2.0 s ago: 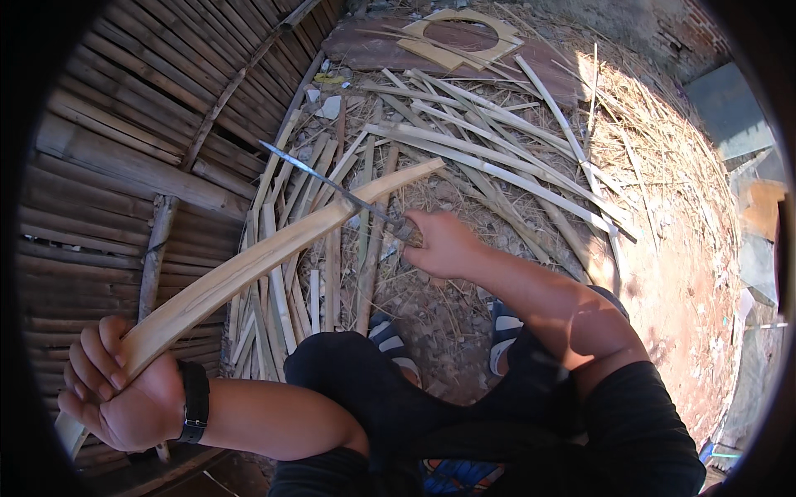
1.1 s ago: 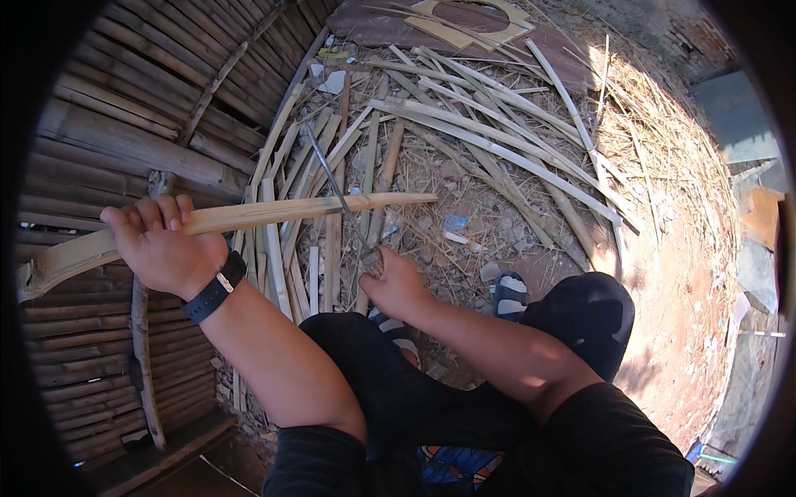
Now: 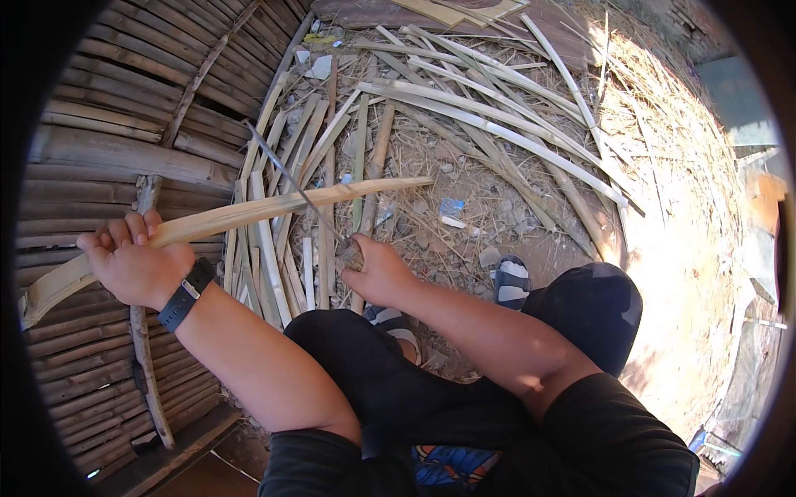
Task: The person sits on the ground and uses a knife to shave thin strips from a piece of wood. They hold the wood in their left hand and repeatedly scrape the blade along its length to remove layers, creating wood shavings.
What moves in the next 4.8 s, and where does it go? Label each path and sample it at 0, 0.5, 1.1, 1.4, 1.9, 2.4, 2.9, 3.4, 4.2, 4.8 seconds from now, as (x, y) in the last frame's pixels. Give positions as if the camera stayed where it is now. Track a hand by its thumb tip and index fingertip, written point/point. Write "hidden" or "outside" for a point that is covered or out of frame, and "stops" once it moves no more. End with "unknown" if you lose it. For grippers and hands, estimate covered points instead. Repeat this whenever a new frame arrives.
long pale bamboo strip: (236, 215) (237, 217) (241, 215) (240, 218) (244, 218) (246, 223) (270, 219) (275, 219) (269, 208) (260, 212)
machete knife: (307, 199) (354, 193) (337, 194) (412, 198) (412, 195) (415, 199) (400, 202) (437, 198) (433, 196) (411, 183)
left hand: (85, 231)/(108, 237) (88, 236)/(108, 246) (85, 235)/(109, 241) (90, 244)/(111, 248) (94, 241)/(113, 250) (102, 251)/(117, 261) (118, 229)/(132, 241) (130, 231)/(142, 238) (122, 211)/(135, 222) (110, 229)/(126, 240)
right hand: (351, 270)/(357, 247) (368, 263)/(378, 245) (363, 262)/(371, 241) (411, 255)/(422, 245) (413, 251)/(426, 240) (423, 255)/(434, 248) (407, 263)/(422, 249) (440, 246)/(451, 239) (426, 248)/(438, 241) (414, 241)/(428, 229)

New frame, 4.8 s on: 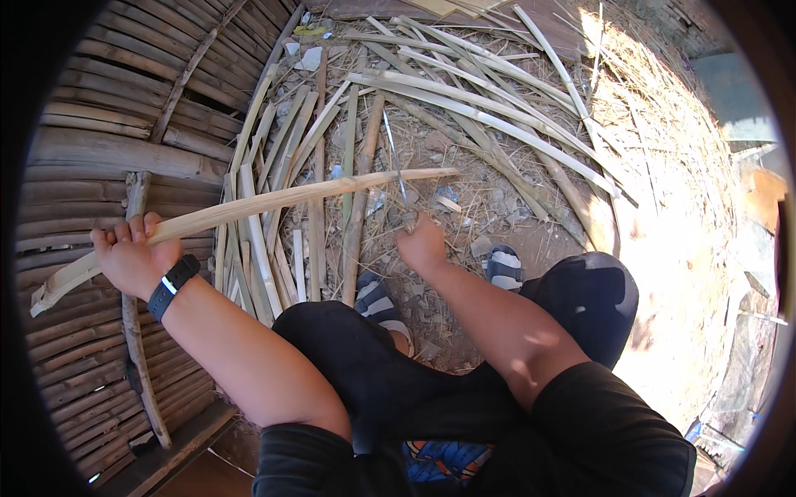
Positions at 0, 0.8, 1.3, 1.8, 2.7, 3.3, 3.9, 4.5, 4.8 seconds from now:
long pale bamboo strip: (246, 206) (241, 178) (245, 177) (253, 166) (238, 224) (254, 175) (281, 188) (246, 169) (277, 182)
machete knife: (399, 174) (498, 36) (406, 82) (486, 33) (464, 78) (475, 55) (503, 41) (558, 66) (590, 60)
left hand: (97, 229)/(113, 240) (67, 401)/(91, 414) stops
right hand: (403, 232)/(417, 219) (518, 111)/(528, 94) (491, 112)/(495, 96) (511, 109)/(519, 91) (503, 135)/(507, 118) (519, 118)/(524, 98) (514, 109)/(517, 101) (535, 96)/(540, 101) (548, 80)/(556, 80)

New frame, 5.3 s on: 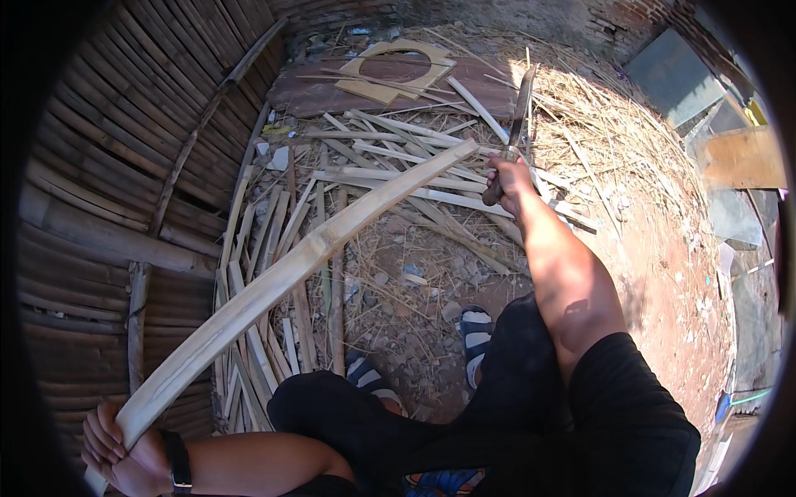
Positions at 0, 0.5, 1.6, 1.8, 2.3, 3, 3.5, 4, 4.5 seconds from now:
long pale bamboo strip: (274, 283) (281, 287) (223, 297) (202, 294) (191, 294) (220, 284) stops
machete knife: (515, 132) (513, 137) (432, 157) (350, 196) (329, 258) (277, 266) (257, 281) (327, 259) (305, 262)
left hand: (82, 445)/(108, 464) (81, 444)/(107, 464) (90, 330)/(116, 346) (112, 293)/(139, 304) (119, 287)/(147, 300) (120, 280)/(145, 294) (120, 289)/(142, 301) (119, 284)/(147, 303) (120, 289)/(147, 311)
right hand: (489, 158)/(498, 156) (489, 163)/(497, 160) (441, 199)/(452, 195) (370, 250)/(379, 241) (347, 309)/(353, 294) (331, 325)/(334, 304) (319, 337)/(322, 313) (346, 314)/(351, 297) (338, 317)/(342, 298)

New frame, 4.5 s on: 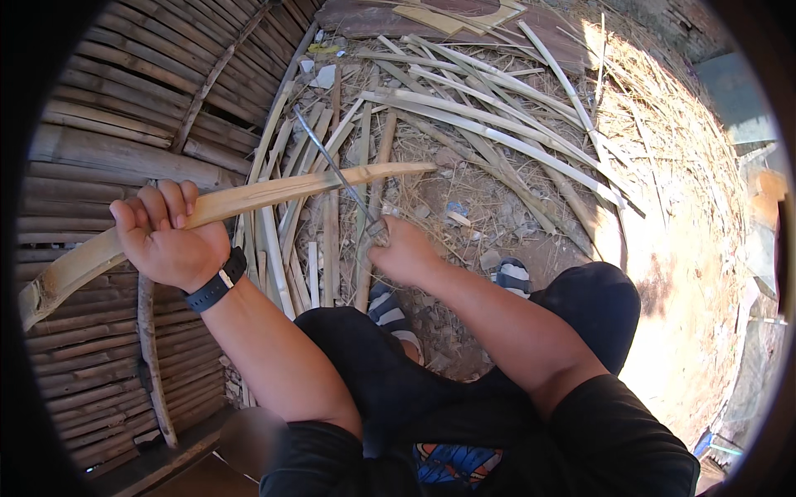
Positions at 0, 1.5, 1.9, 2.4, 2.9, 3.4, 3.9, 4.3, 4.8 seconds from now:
long pale bamboo strip: (239, 199) (247, 197) (236, 225) (233, 229) (248, 218) (255, 209) (252, 211) (258, 210) (250, 216)
machete knife: (345, 181) (402, 179) (326, 183) (396, 190) (371, 187) (379, 190) (409, 202) (363, 199) (328, 207)
left hand: (116, 206)/(146, 230) (114, 206)/(147, 233) (82, 264)/(120, 286) (89, 269)/(125, 288) (84, 249)/(116, 277) (88, 227)/(113, 256) (88, 229)/(114, 257) (89, 221)/(112, 244) (93, 229)/(114, 240)
right hand: (374, 247)/(381, 227) (408, 233)/(418, 222) (372, 250)/(375, 229) (404, 244)/(412, 231) (394, 247)/(402, 232) (393, 252)/(401, 238) (416, 251)/(424, 242) (384, 257)/(392, 244) (374, 262)/(382, 240)

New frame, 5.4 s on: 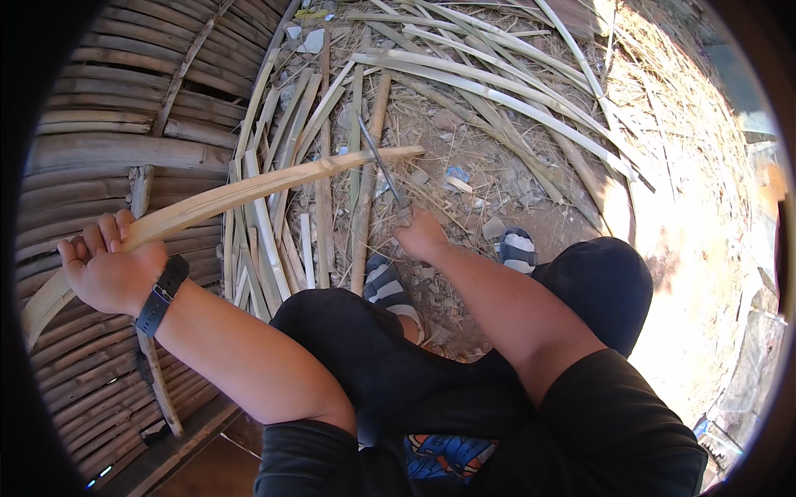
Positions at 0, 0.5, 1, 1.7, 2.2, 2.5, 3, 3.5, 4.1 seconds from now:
long pale bamboo strip: (226, 196) (227, 202) (227, 203) (207, 206) (179, 216) (131, 237) (99, 255) (87, 260) (100, 262)
machete knife: (384, 171) (374, 175) (335, 179) (307, 173) (339, 129) (319, 102) (306, 167) (332, 156) (324, 159)
left hand: (67, 245)/(84, 251) (70, 248)/(87, 254) (71, 249)/(86, 254) (69, 241)/(86, 250) (60, 256)/(82, 264) (64, 326)/(89, 244) (80, 327)/(100, 237) (79, 318)/(104, 240) (72, 330)/(100, 275)
right hand: (390, 230)/(398, 215) (400, 236)/(411, 222) (373, 238)/(384, 220) (345, 241)/(350, 215) (362, 203)/(369, 187) (342, 202)/(354, 183) (358, 243)/(362, 213) (372, 232)/(373, 213) (370, 230)/(371, 212)

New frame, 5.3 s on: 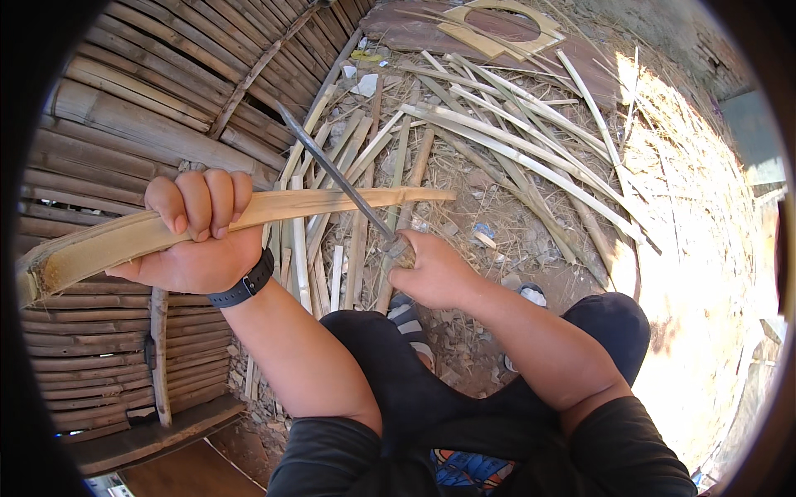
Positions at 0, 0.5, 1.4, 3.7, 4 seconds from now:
long pale bamboo strip: (249, 209) (259, 208) (267, 201) (520, 138) (520, 138)
machete knife: (348, 189) (356, 201) (386, 186) (590, 203) (575, 199)
left hand: (102, 267)/(180, 239) (105, 259)/(176, 235) (129, 225)/(178, 198) unknown
right hand: (400, 265)/(399, 238) (402, 268)/(407, 241) (448, 242)/(450, 210) (602, 216)/(606, 228) (590, 212)/(595, 225)

